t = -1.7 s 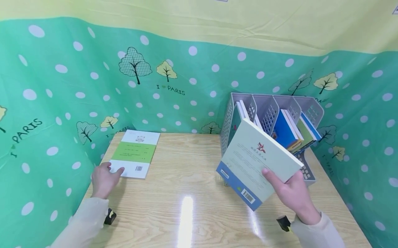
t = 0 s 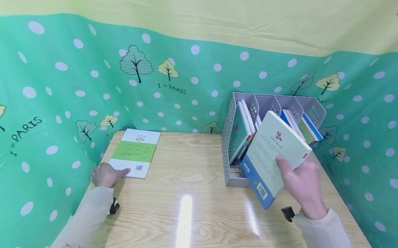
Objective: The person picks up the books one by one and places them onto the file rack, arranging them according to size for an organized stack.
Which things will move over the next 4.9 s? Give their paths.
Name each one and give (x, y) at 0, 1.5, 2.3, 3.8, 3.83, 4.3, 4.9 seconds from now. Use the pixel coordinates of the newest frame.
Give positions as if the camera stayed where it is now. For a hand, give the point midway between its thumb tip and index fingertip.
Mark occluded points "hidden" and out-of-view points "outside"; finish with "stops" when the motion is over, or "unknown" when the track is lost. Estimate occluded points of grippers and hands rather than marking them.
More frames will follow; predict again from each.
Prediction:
pale green book with blue bottom band: (274, 158) (261, 141) (252, 130) (245, 127) stops
right hand: (279, 154) (261, 137) (250, 131) (240, 131) stops

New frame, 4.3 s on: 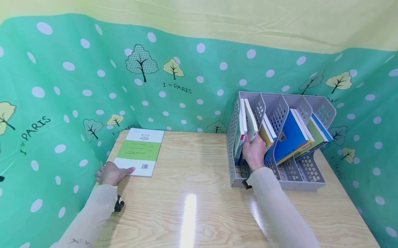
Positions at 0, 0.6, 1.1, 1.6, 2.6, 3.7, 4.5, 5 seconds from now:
pale green book with blue bottom band: (251, 127) (251, 127) (249, 128) (250, 128) (253, 129) (261, 128) stops
white book with lime green middle band: (139, 151) (139, 151) (139, 151) (139, 151) (141, 153) (146, 157) (171, 160) (182, 165)
left hand: (118, 171) (118, 171) (118, 171) (117, 171) (115, 170) (126, 174) (146, 177) (153, 180)
right hand: (245, 131) (246, 133) (245, 143) (247, 150) (243, 158) (230, 162) (229, 159) (227, 157)

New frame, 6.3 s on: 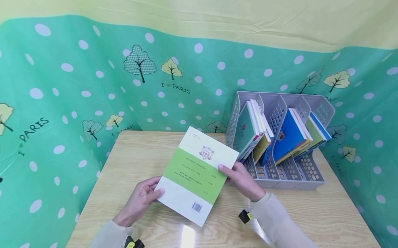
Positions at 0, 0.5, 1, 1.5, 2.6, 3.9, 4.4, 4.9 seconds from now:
white book with lime green middle band: (197, 175) (198, 176) (200, 176) (204, 176) (237, 170) (281, 168) (289, 171) (292, 172)
left hand: (163, 185) (165, 186) (167, 184) (173, 183) (182, 172) (222, 174) (233, 176) (234, 177)
right hand: (215, 164) (212, 168) (212, 169) (213, 171) (247, 168) (290, 164) (298, 167) (300, 165)

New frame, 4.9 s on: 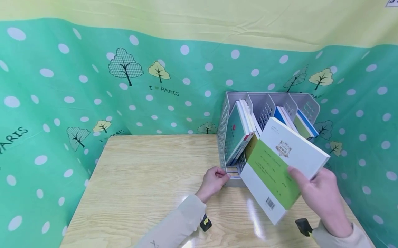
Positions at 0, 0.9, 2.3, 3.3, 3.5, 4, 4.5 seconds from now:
white book with lime green middle band: (281, 170) (274, 158) (255, 141) (248, 129) (247, 128) (246, 126) (244, 125)
right hand: (288, 163) (279, 149) (259, 136) (245, 131) (244, 130) (242, 129) (240, 129)

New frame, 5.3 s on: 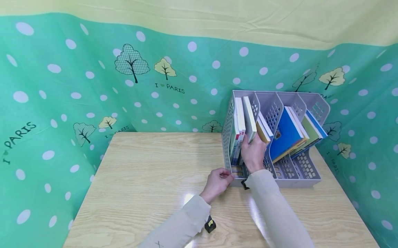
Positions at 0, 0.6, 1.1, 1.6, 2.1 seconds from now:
right hand: (245, 130) (244, 132) (245, 134) (244, 145) unknown

